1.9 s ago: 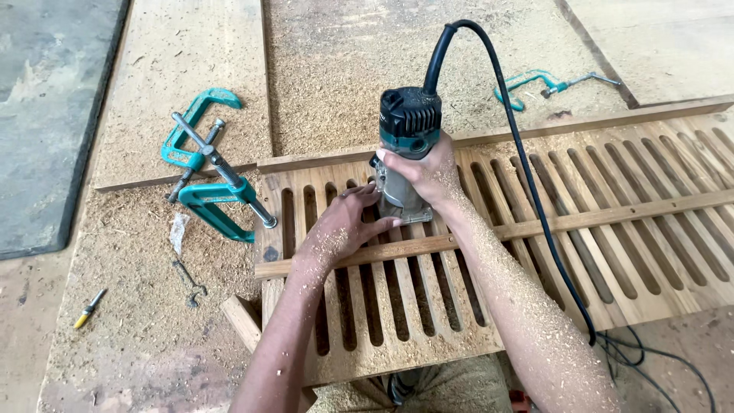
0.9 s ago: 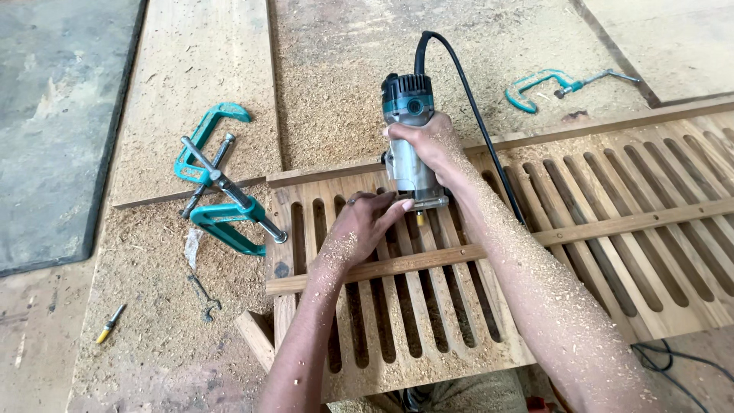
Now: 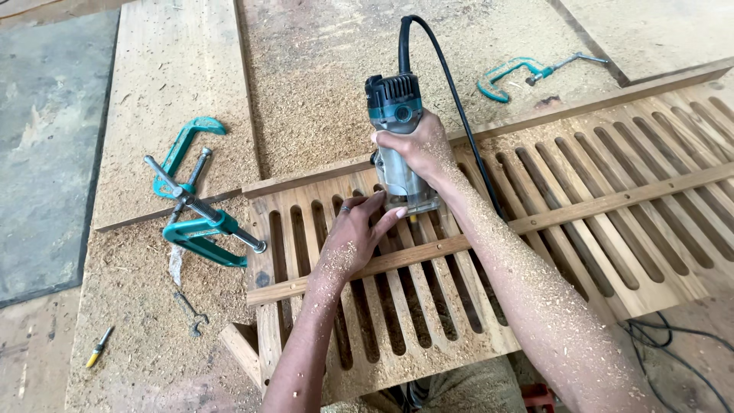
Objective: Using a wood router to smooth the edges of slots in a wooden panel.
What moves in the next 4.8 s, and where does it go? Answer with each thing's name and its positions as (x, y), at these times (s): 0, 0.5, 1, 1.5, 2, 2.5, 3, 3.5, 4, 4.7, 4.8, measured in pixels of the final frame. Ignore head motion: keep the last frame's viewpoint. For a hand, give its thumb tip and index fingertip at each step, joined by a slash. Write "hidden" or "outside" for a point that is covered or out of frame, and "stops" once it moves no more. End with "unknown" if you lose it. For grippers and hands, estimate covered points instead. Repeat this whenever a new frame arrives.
teal and black corded trim router: (398, 142) (406, 152) (411, 166) (412, 160) (412, 150) (411, 141) (411, 140) (417, 138) (418, 144) (415, 150) (417, 152)
left hand: (408, 209)/(390, 197) (410, 223)/(388, 196) (408, 232)/(384, 196) (403, 223)/(381, 190) (400, 216)/(378, 184) (395, 202)/(376, 172) (397, 202)/(381, 176) (401, 203)/(382, 172) (420, 245)/(379, 184) (424, 277)/(379, 182) (423, 279)/(380, 179)
right hand: (370, 138)/(388, 125) (366, 162)/(389, 136) (381, 180)/(400, 154) (379, 172)/(400, 148) (363, 160)/(392, 127) (354, 158)/(381, 122) (373, 182)/(391, 145) (384, 177)/(397, 146) (390, 185)/(408, 148) (386, 191)/(402, 152) (387, 195)/(407, 156)

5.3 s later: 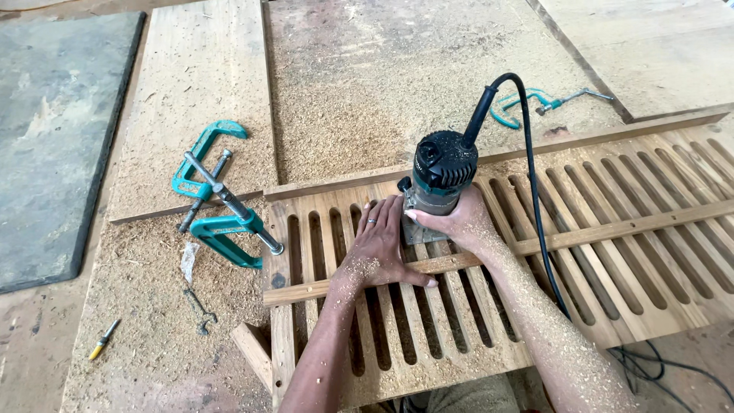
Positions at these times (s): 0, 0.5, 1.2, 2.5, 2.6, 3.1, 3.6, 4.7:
teal and black corded trim router: (440, 181) (441, 187) (445, 195) (438, 197) (440, 198) (443, 201) (443, 202) (434, 182)
left hand: (439, 288)/(403, 197) (434, 285)/(402, 202) (433, 284)/(402, 210) (438, 287)/(407, 211) (440, 286)/(410, 213) (437, 281)/(408, 216) (436, 279)/(402, 218) (440, 286)/(393, 211)
right hand: (404, 219)/(423, 185) (410, 227)/(431, 185) (414, 233)/(431, 192) (411, 238)/(428, 199) (413, 242)/(429, 204) (414, 241)/(429, 203) (407, 242)/(419, 201) (402, 226)/(414, 190)

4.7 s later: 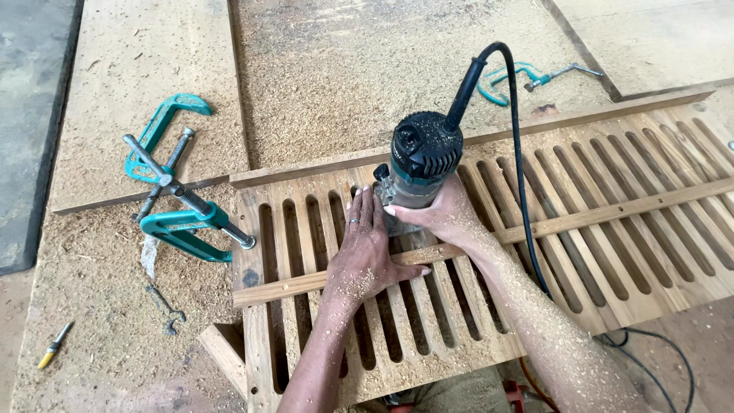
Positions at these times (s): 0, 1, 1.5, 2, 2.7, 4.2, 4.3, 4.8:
teal and black corded trim router: (421, 166) (423, 183) (422, 190) (423, 182) (411, 155) (382, 171) (383, 172) (404, 159)
left hand: (427, 279)/(377, 198) (359, 221)/(384, 183) (363, 190)/(375, 186) (325, 226)/(339, 206) (453, 172)/(408, 136) (411, 192)/(355, 147) (415, 192)/(363, 148) (393, 218)/(370, 171)
right hand: (386, 214)/(399, 174) (393, 227)/(405, 189) (395, 232)/(402, 195) (394, 224)/(404, 187) (437, 188)/(418, 161) (495, 172)/(489, 168) (459, 193)/(445, 164) (398, 199)/(416, 167)

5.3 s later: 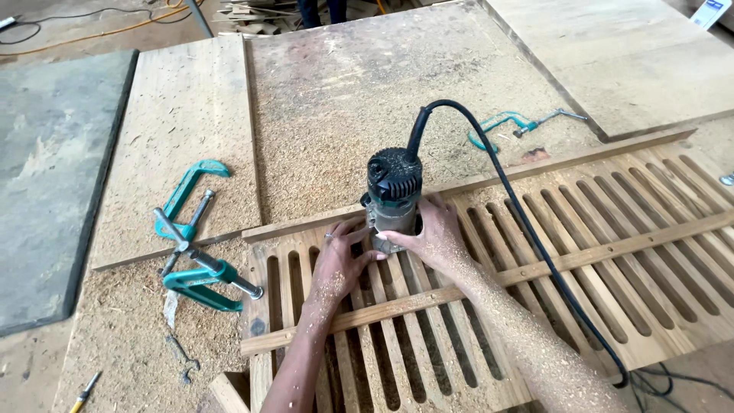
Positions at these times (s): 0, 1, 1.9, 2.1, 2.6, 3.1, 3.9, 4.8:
teal and black corded trim router: (395, 197) (416, 225) (413, 242) (409, 228) (397, 199) (404, 194) (415, 226) (393, 190)
left hand: (387, 258)/(373, 230) (397, 280)/(390, 261) (391, 294)/(385, 257) (390, 287)/(380, 255) (383, 260)/(375, 234) (392, 256)/(382, 229) (400, 297)/(389, 268) (391, 261)/(380, 248)
right hand: (384, 237)/(402, 206) (388, 247)/(400, 214) (386, 256)/(394, 243) (380, 244)/(396, 220) (369, 211)/(398, 176) (372, 214)/(387, 184) (377, 240)/(391, 208) (360, 190)/(371, 184)

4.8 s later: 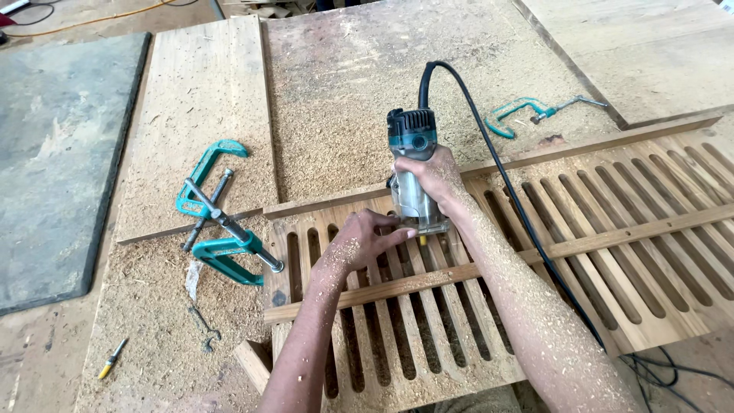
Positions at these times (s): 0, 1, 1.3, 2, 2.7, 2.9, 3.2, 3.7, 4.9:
teal and black corded trim router: (414, 170) (436, 170) (439, 172) (454, 195) (452, 189) (452, 185) (451, 181) (450, 175) (449, 170)
left hand: (414, 236)/(402, 225) (445, 237)/(430, 227) (447, 242)/(429, 228) (441, 259)/(427, 236) (438, 253)/(422, 229) (437, 248)/(422, 224) (434, 242)/(418, 216) (432, 235)/(415, 208) (432, 235)/(410, 199)
right hand: (382, 169)/(392, 164) (403, 169)/(413, 164) (412, 172)/(424, 162) (416, 208)/(438, 183) (418, 206)/(432, 183) (415, 205)/(429, 180) (410, 199)/(423, 177) (411, 194)/(420, 170) (419, 207)/(438, 172)

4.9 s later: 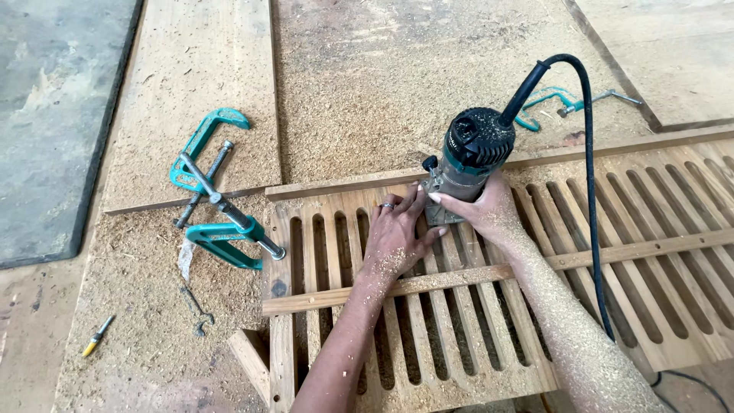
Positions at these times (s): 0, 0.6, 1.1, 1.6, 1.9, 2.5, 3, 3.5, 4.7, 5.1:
teal and black corded trim router: (471, 162) (476, 161) (475, 170) (472, 166) (473, 173) (479, 190) (478, 190) (482, 205) (479, 198) (483, 206)
left hand: (447, 232)/(425, 190) (443, 223)/(428, 192) (434, 213)/(434, 200) (438, 213)/(427, 186) (441, 216)/(429, 187) (436, 212)/(437, 201) (418, 214)/(437, 202) (416, 220)/(436, 215) (467, 297)/(438, 219) (471, 294)/(443, 218)
right hand: (434, 200)/(458, 162) (440, 198)/(460, 165) (440, 208)/(462, 173) (437, 204)/(462, 167) (438, 210)/(465, 176) (442, 231)/(467, 191) (441, 230)/(469, 192) (445, 247)/(467, 206) (444, 239)/(468, 200) (448, 248)/(469, 207)

